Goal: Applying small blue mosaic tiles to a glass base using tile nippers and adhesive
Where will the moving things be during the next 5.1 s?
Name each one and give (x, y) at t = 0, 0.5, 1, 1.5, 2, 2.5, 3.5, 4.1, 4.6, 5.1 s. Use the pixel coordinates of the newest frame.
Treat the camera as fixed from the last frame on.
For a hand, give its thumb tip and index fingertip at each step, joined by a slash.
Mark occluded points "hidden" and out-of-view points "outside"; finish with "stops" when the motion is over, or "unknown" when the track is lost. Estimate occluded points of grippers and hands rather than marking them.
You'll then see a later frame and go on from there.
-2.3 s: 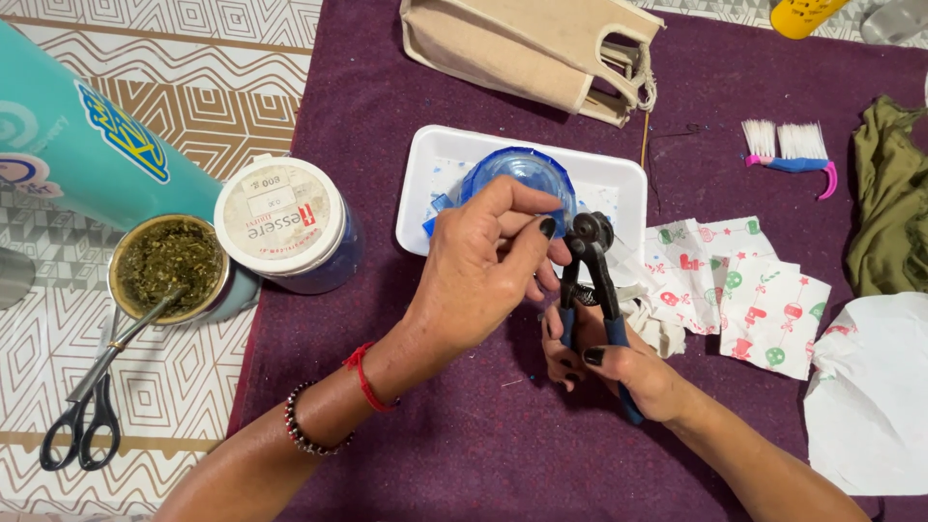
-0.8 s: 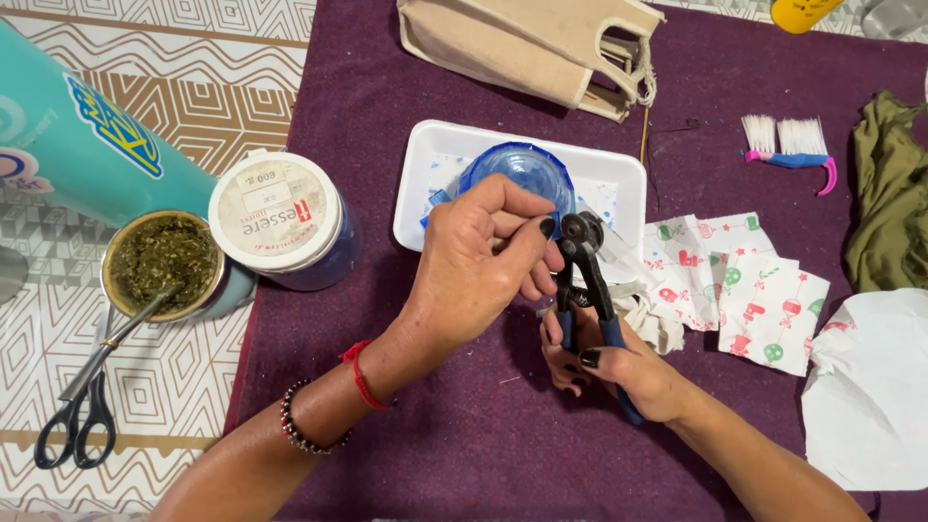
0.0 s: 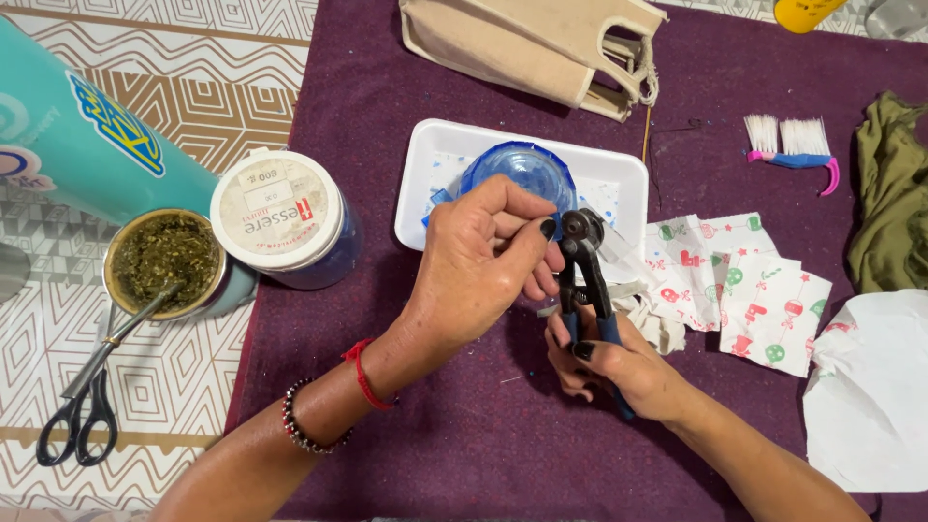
tile nippers with blue handles: (587, 287) (586, 289) (593, 285) (512, 342) (493, 364) stops
small blue mosaic tile: (557, 225) (557, 227) (560, 225) (524, 176) (501, 250) (496, 298) (509, 243) stops
left hand: (544, 231)/(546, 222) (543, 233)/(546, 224) (546, 227)/(550, 221) (516, 177)/(524, 171) (466, 273)/(500, 253) (495, 305)/(471, 322) (469, 269)/(475, 269) (472, 270)/(481, 273) (477, 281)/(489, 285) (475, 284)/(488, 287)
right hand: (577, 358)/(567, 344) (583, 366)/(559, 346) (581, 351)/(571, 343) (540, 385)/(534, 304) (500, 410)/(507, 320) (504, 306)/(502, 292) (526, 235)/(525, 229) (534, 246)/(530, 233) (543, 244)/(532, 229) (542, 246)/(527, 232)

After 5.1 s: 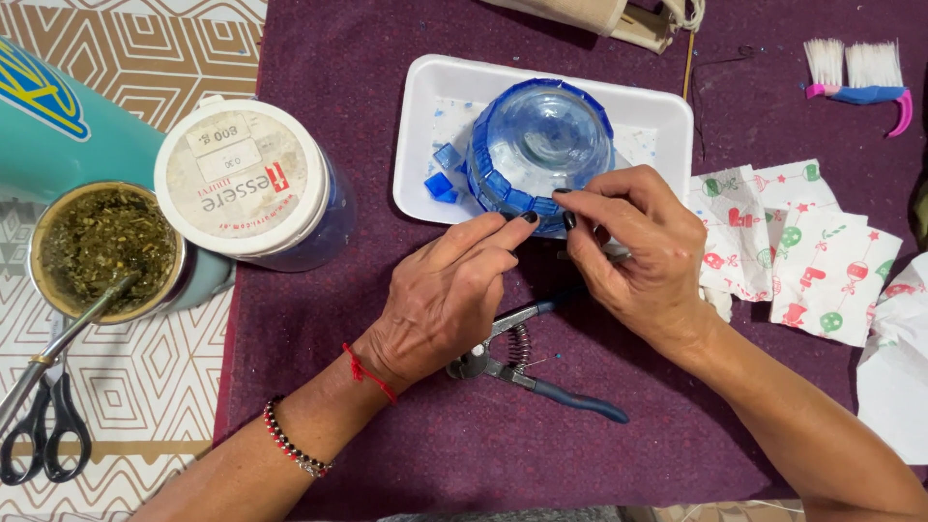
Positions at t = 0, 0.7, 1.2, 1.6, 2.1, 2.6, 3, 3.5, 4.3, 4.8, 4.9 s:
tile nippers with blue handles: (518, 352) (518, 352) (518, 352) (518, 352) (518, 352) (531, 353) (543, 366) (592, 314) (588, 333) (569, 342) (565, 341)
small blue mosaic tile: (545, 207) (542, 206) (542, 208) (535, 223) (509, 215) (483, 208) (473, 208) (509, 239) (511, 259) (517, 271) (518, 272)
left hand: (496, 259)/(513, 264) (486, 254)/(506, 252) (490, 253)/(510, 251) (508, 258)/(522, 252) (487, 237)/(503, 228) (465, 221)/(486, 219) (462, 213)/(476, 213) (500, 256)/(503, 233) (505, 273)/(514, 261) (511, 283)/(505, 274) (508, 289)/(508, 275)
right hand: (577, 209)/(560, 193) (554, 216)/(560, 189) (551, 216)/(553, 192) (559, 221)/(552, 214) (547, 404)/(554, 285) (599, 388)/(557, 290) (608, 346)/(581, 286) (602, 393)/(565, 371) (601, 412)/(558, 396) (579, 416)/(540, 405) (579, 419)/(542, 407)

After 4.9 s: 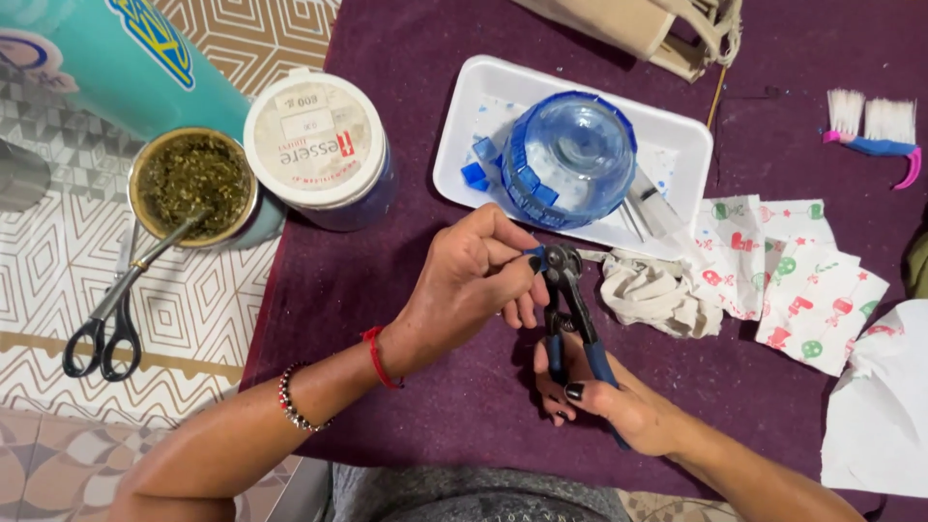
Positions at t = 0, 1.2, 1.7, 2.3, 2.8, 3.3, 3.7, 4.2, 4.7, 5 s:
small blue mosaic tile: (536, 255) (531, 249) (531, 252) (533, 254) (533, 254) (532, 254) (533, 255) (527, 244) stops
left hand: (526, 269)/(528, 257) (520, 261)/(522, 246) (521, 262)/(524, 249) (522, 260)/(525, 251) (523, 263)/(524, 253) (521, 266)/(524, 253) (527, 261)/(525, 255) (521, 255)/(517, 242) stops

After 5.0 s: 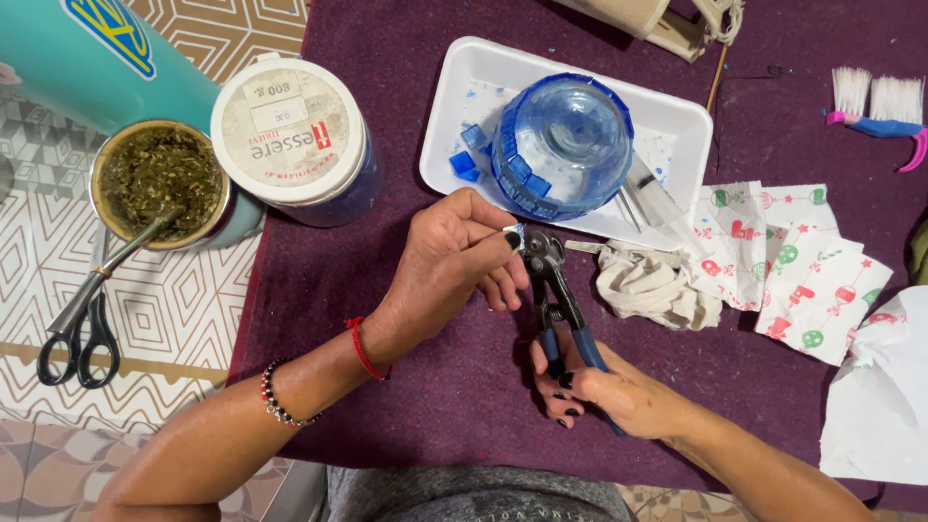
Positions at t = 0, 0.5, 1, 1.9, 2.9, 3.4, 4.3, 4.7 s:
left hand: (512, 248)/(508, 230) (509, 250)/(504, 229) (502, 249)/(505, 231) (511, 240)/(504, 230) (515, 240)/(507, 233) (520, 240)/(510, 239) (517, 244)/(509, 244) (520, 245)/(512, 251)
right hand: (566, 386)/(549, 380) (570, 384)/(542, 375) (559, 368)/(556, 376) stops

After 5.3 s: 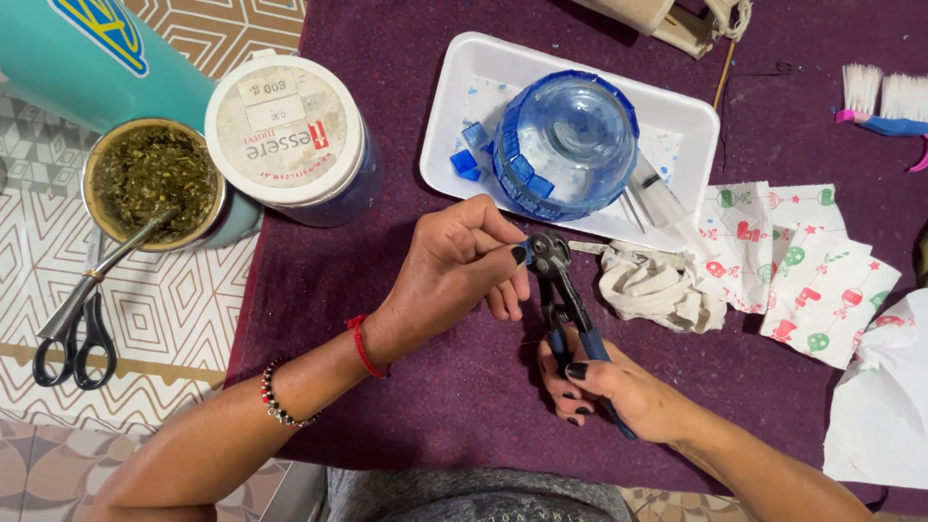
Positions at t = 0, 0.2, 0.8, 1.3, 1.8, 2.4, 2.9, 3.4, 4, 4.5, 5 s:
tile nippers with blue handles: (566, 309) (566, 308) (582, 290) (570, 307) (565, 308) (565, 309) (567, 307) (566, 306) (582, 294) (568, 307) (568, 309)
right hand: (568, 372)/(547, 373) (563, 365)/(564, 381) (578, 355)/(556, 356) (569, 371)/(548, 371) (562, 369)/(548, 376) (563, 370)/(551, 378) (560, 368)/(554, 377) (562, 365)/(566, 383) (580, 356)/(550, 360) (572, 368)/(540, 370) (569, 371)/(545, 378)

